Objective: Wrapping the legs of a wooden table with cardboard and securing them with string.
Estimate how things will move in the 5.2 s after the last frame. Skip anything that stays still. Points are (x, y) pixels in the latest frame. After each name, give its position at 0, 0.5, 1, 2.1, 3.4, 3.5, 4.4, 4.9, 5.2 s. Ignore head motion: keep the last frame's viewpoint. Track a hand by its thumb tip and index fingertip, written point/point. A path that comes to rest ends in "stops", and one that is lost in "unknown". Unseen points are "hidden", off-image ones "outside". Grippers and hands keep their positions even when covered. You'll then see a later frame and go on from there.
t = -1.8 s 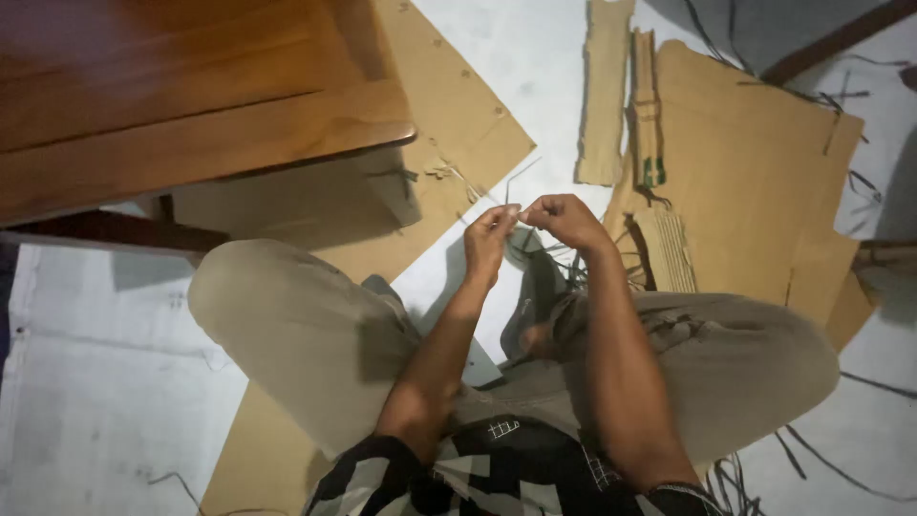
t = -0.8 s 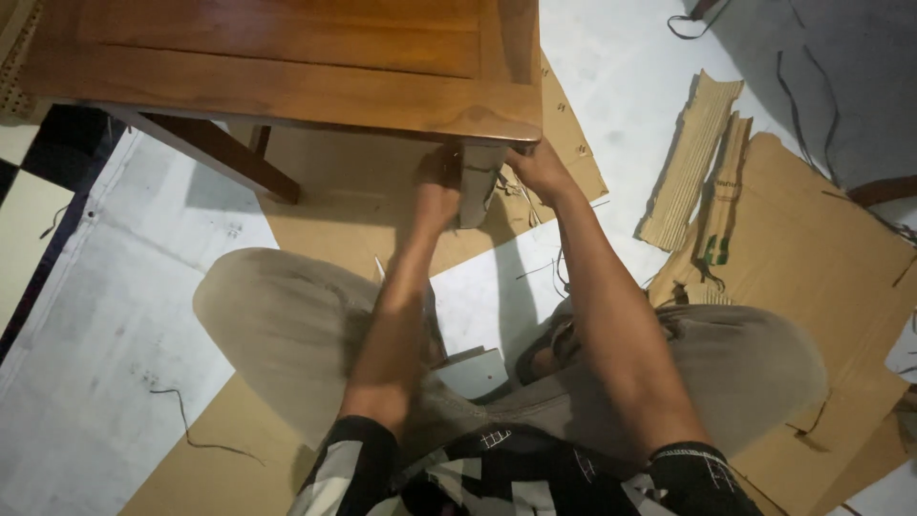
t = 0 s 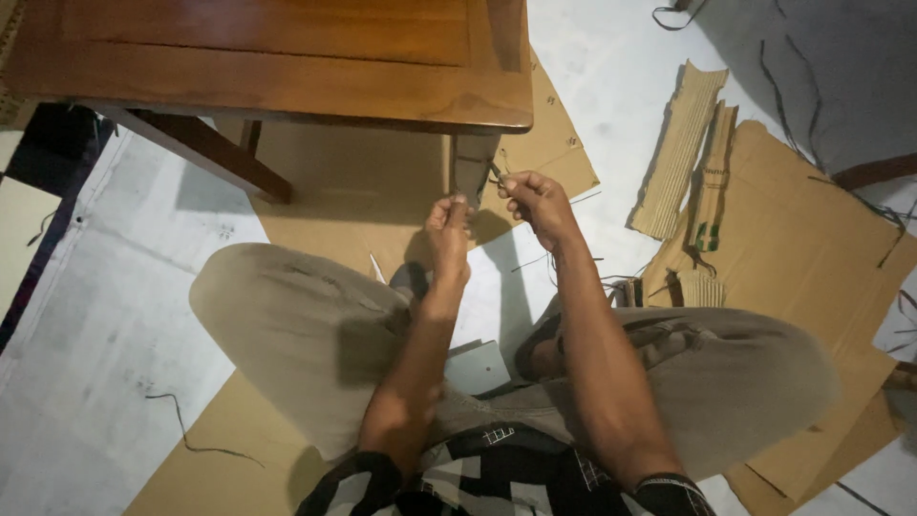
black tying string: (477, 163) (482, 186) (483, 192) (484, 196) (482, 188) (482, 188) (480, 187) (484, 176) (489, 171)
left hand: (463, 201)/(461, 203) (479, 202)/(476, 202) (487, 202)/(483, 202) (491, 212)/(487, 199) (470, 195)/(478, 194) (475, 195)/(477, 195) (485, 210)/(480, 198) (474, 202)/(475, 198) (467, 205)/(467, 202)
right hand: (507, 184)/(507, 182) (497, 198)/(498, 196) (490, 193)/(492, 193) (506, 216)/(497, 197) (492, 200)/(491, 192) (492, 199)/(490, 193) (490, 200)/(487, 195) (503, 188)/(504, 177) (503, 178)/(506, 172)

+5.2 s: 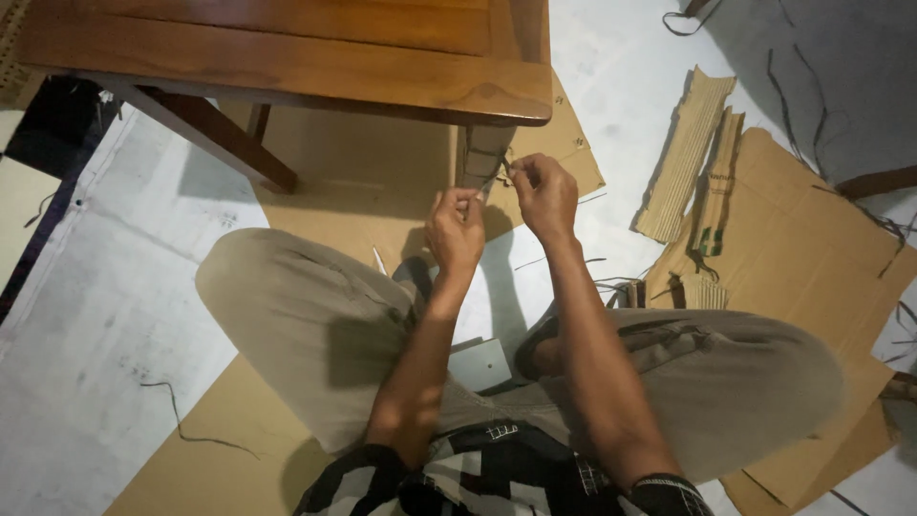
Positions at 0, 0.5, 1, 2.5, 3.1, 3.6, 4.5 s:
left hand: (474, 203)/(475, 199) (498, 213)/(499, 206) (494, 209)/(497, 205) (492, 190)/(487, 194) stops
right hand: (511, 177)/(515, 171) (514, 177)/(515, 171) (503, 191)/(500, 179) (491, 188)/(495, 174) stops

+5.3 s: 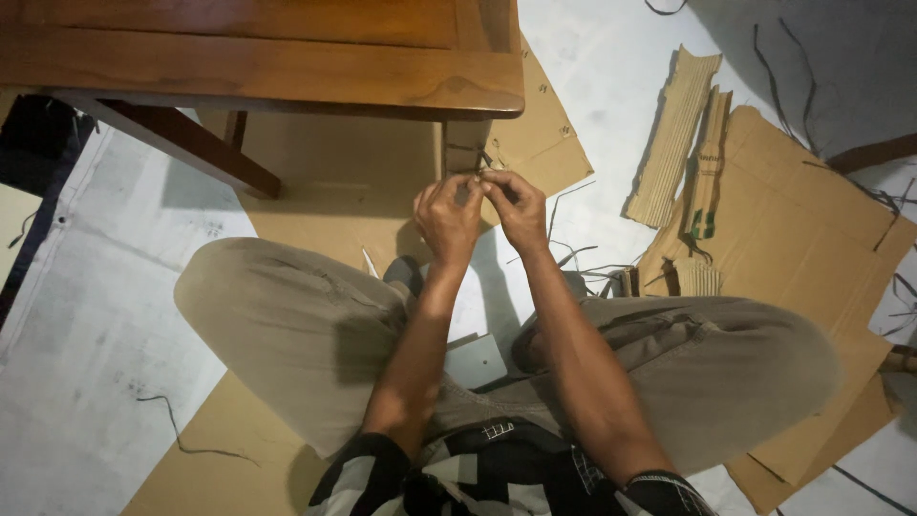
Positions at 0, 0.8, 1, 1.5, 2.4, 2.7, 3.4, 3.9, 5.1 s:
black tying string: (480, 162) (481, 166) (480, 166) (480, 161) (481, 143) stops
black tying string: (567, 255) (567, 255) (567, 255) (567, 255) (563, 234) (559, 241) (506, 229) (530, 192) (470, 167)
left hand: (473, 185)/(471, 186) (467, 182)/(465, 181) (463, 181)/(462, 182) (478, 189)/(470, 187) (501, 221)/(491, 223) (516, 242)/(509, 245) (502, 226)/(502, 227) (449, 217)/(447, 215) (430, 192)/(426, 195)
right hand: (484, 186)/(482, 175) (490, 187)/(490, 184) (484, 190)/(484, 189) (481, 201)/(480, 197) (550, 234)/(557, 232) (554, 257)/(556, 260) (506, 237)/(506, 224) (543, 209)/(543, 214) (506, 168)/(505, 174)

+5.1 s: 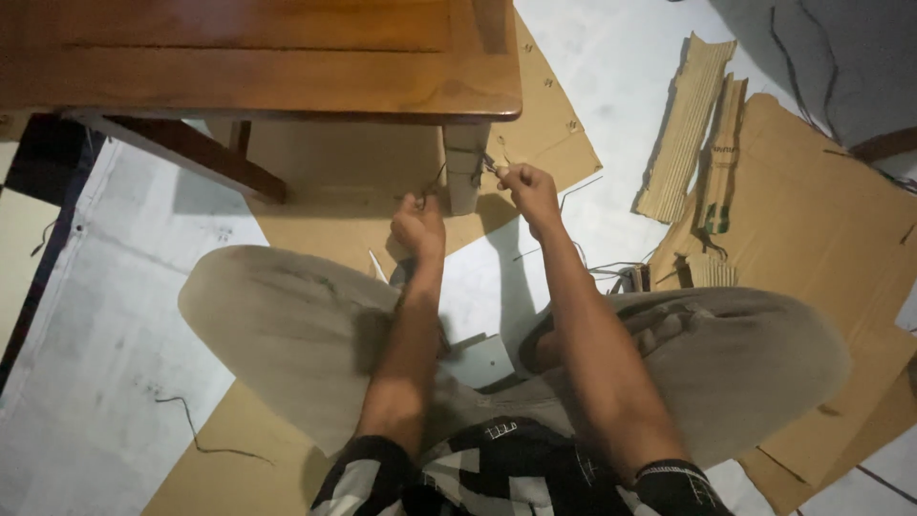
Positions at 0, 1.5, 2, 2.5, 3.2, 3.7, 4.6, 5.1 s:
black tying string: (464, 173) (469, 199) (473, 203) (472, 200) (468, 197) (473, 197) (476, 194) (476, 183)
left hand: (429, 199)/(425, 202) (471, 198)/(468, 200) (471, 202)/(468, 199) (482, 212)/(479, 208) (463, 199)/(467, 201) (470, 198)/(467, 197) (473, 210)/(473, 206) (470, 210)/(471, 206)
right hand: (501, 172)/(501, 178) (481, 216)/(480, 208) (483, 212)/(479, 199) (488, 207)/(474, 199) (477, 204)/(475, 200) (476, 206)/(476, 202) (490, 198)/(487, 191) (495, 185)/(493, 180)

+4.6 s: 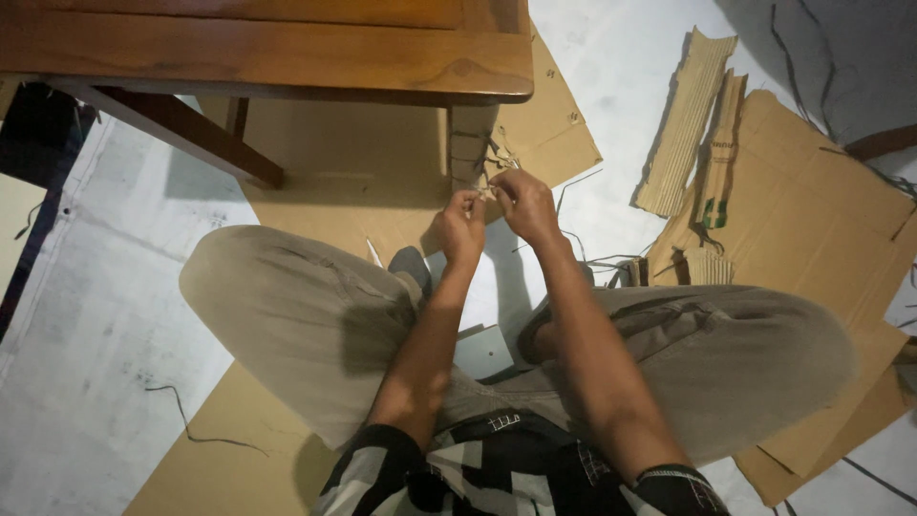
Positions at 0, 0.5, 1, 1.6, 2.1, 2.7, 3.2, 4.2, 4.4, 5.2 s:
right hand: (497, 192)/(494, 184) (503, 178)/(502, 173) (504, 174)/(504, 169) (506, 173)/(504, 169) (494, 195)/(491, 184) (487, 194)/(482, 185) stops

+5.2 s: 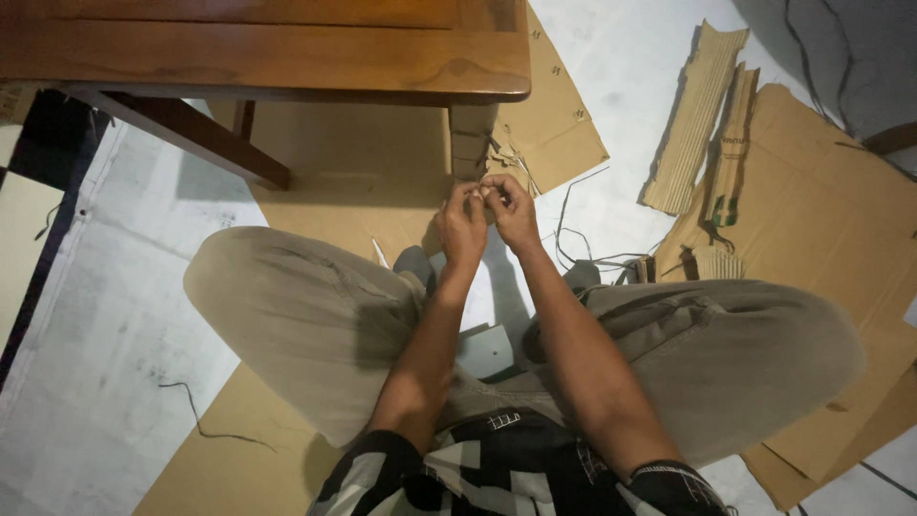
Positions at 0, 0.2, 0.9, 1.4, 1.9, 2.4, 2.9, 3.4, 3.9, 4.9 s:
black tying string: (569, 188) (569, 188) (569, 188) (569, 188) (569, 188) (569, 188) (569, 188) (570, 192) (576, 192) (571, 224)
left hand: (474, 197)/(479, 190) (477, 199)/(478, 189) (477, 196)/(478, 190) (475, 194)/(473, 190) (476, 191)/(473, 187) (488, 188)/(478, 189) (478, 182)/(470, 188) (504, 206)/(498, 209) (539, 225)/(535, 224) (548, 196)/(547, 195)
right hand: (484, 189)/(482, 183) (486, 190)/(482, 185) (488, 189)/(484, 182) (492, 186)/(493, 181) (497, 181)/(503, 183) (498, 191)/(498, 190) (494, 208)/(495, 207) (539, 235)/(548, 231) (569, 213)/(570, 204) (636, 211)/(630, 215)

